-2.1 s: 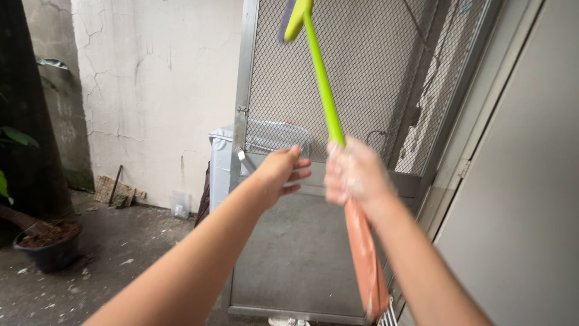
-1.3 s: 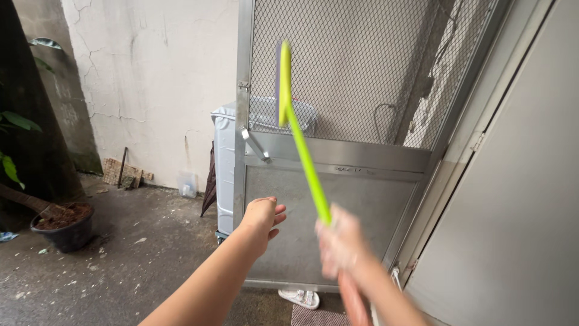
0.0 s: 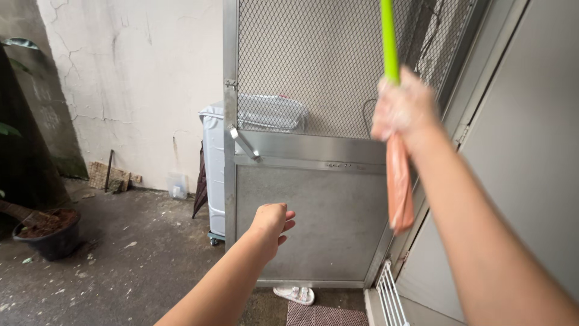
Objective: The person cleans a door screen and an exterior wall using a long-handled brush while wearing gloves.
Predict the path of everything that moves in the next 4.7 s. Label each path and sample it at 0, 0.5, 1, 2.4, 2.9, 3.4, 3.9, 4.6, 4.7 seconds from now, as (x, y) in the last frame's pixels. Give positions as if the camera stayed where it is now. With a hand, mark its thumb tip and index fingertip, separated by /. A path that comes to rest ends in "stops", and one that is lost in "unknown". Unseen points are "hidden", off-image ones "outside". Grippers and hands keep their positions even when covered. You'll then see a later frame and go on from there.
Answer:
lime green long-handled brush with orange-wrapped end: (390, 54) (341, 188) (382, 103) (423, 71) (387, 181) (427, 137) (455, 87) (449, 124) (468, 82)
left hand: (282, 208)/(286, 207) (291, 209)/(295, 207) (294, 214)/(299, 211) (302, 217)/(307, 215) (314, 216)/(317, 217) (329, 204)/(333, 205) (325, 201)/(330, 200) (329, 212)/(333, 211) (322, 213)/(327, 212)
right hand: (380, 81)/(384, 82) (345, 226)/(349, 217) (379, 140)/(383, 142) (416, 110)/(420, 109) (391, 215)/(397, 205) (425, 170)/(429, 167) (461, 124)/(459, 129) (452, 162)/(454, 168) (466, 118)/(470, 120)

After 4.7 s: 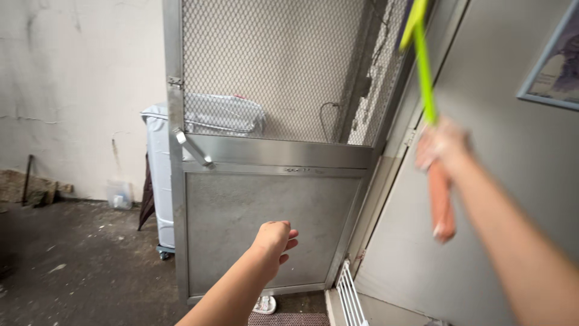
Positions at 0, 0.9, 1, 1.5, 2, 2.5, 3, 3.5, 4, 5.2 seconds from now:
lime green long-handled brush with orange-wrapped end: (426, 91) (378, 199) (394, 182) (411, 116) (358, 217) (285, 249) (378, 251) (219, 314) outside (31, 202)
left hand: (285, 227)/(290, 225) (281, 233)/(285, 231) (282, 233)/(286, 232) (274, 233)/(280, 229) (282, 240)/(286, 234) (266, 257)/(261, 244) (231, 275)/(228, 264) (205, 285)/(200, 277) outside (55, 220)/(59, 224)
right hand: (425, 127)/(428, 129) (382, 233)/(380, 223) (393, 214)/(394, 205) (416, 149)/(414, 151) (362, 246)/(363, 248) (309, 315)/(313, 290) (370, 279)/(369, 276) outside outside (31, 254)/(31, 244)

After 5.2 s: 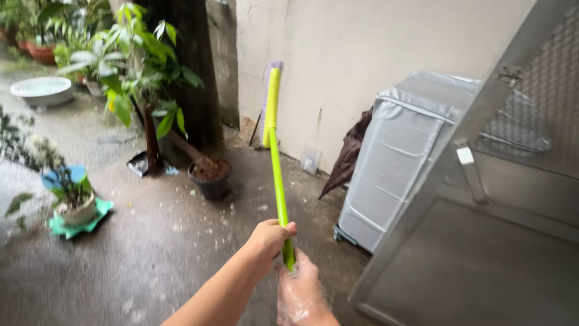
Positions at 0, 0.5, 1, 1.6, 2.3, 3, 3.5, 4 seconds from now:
lime green long-handled brush with orange-wrapped end: (280, 199) (306, 133) (344, 84) (393, 73) (459, 74) (444, 77) (389, 36) outside
left hand: (294, 225)/(294, 227) (313, 164)/(315, 167) (340, 110)/(345, 112) (378, 97)/(386, 101) (439, 96)/(443, 104) (429, 95)/(431, 101) (404, 63)/(422, 70) (383, 50)/(397, 56)
right hand: (277, 265)/(276, 250) (308, 179)/(302, 182) (325, 123)/(322, 127) (361, 105)/(361, 109) (417, 99)/(421, 106) (399, 93)/(408, 99) (371, 57)/(369, 63) (366, 1)/(364, 7)

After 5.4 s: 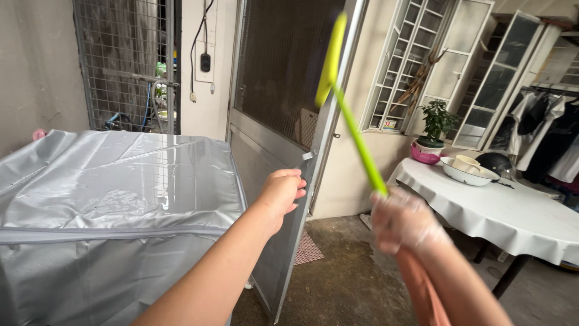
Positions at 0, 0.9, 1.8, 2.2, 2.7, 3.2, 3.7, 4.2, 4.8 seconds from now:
lime green long-handled brush with orange-wrapped end: (362, 149) (396, 155) (418, 158) (386, 171) (398, 150) (394, 142) (383, 129) (369, 102) (376, 59)
left hand: (298, 180)/(301, 172) (467, 276)/(459, 222) (494, 110)/(476, 78) outside outside (501, 131)/(427, 77) (359, 138)/(359, 153) (381, 120)/(383, 123) (388, 79)/(397, 84)
right hand: (376, 195)/(373, 197) (415, 203)/(405, 196) (431, 202)/(423, 200) (404, 214)/(397, 207) (413, 189)/(408, 182) (408, 186)/(399, 185) (393, 170)/(391, 169) (386, 141)/(383, 144) (388, 90)/(384, 89)

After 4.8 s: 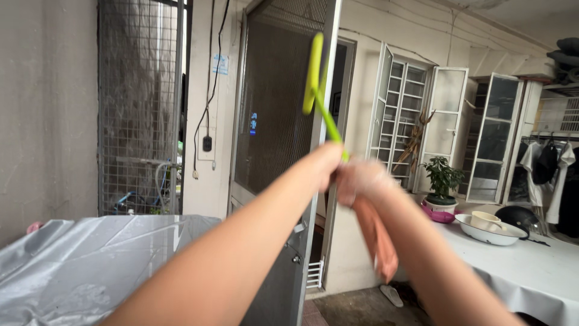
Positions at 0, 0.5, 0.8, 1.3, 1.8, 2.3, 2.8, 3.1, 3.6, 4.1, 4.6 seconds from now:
lime green long-handled brush with orange-wrapped end: (333, 132) (308, 231) (307, 211) (329, 80) (296, 227) (317, 108) (307, 186) (298, 219) (336, 101) (296, 239) (326, 92)
left hand: (346, 148)/(355, 153) (321, 253)/(327, 257) (323, 232)/(328, 236) (339, 99)/(345, 104) (306, 243)/(312, 246) (315, 120)/(324, 128) (263, 215)/(267, 212) (251, 227)/(252, 222) (237, 213)/(240, 212) (236, 210)/(239, 208) (233, 214)/(238, 214)
right hand: (347, 159)/(345, 157) (307, 286)/(307, 280) (328, 284)/(330, 280) (326, 148)/(325, 149) (312, 298)/(314, 293) (318, 161)/(319, 152) (315, 227)/(313, 227) (312, 228)/(309, 233) (344, 115)/(340, 118) (314, 248)/(316, 246) (342, 106)/(341, 109)

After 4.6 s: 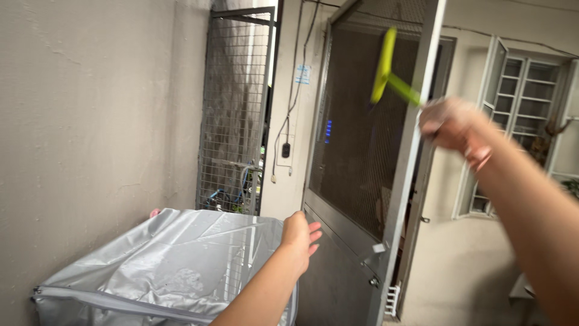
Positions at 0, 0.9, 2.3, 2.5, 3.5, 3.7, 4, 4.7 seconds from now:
lime green long-handled brush with orange-wrapped end: (405, 92) (363, 232) (361, 224) (362, 197) (365, 220) (364, 227) (340, 233) (323, 228)
left hand: (300, 216)/(304, 216) (297, 213)/(301, 212) (295, 225)/(299, 225) (303, 221)/(305, 221) (326, 216)/(325, 214) (333, 224)/(331, 226) (333, 235)/(330, 242) (328, 233)/(327, 236)
right hand: (425, 107)/(423, 111) (385, 241)/(388, 240) (377, 244)/(371, 245) (390, 221)/(390, 223) (370, 241)/(369, 241) (368, 254)/(373, 254) (348, 267)/(347, 261) (332, 277)/(330, 278)

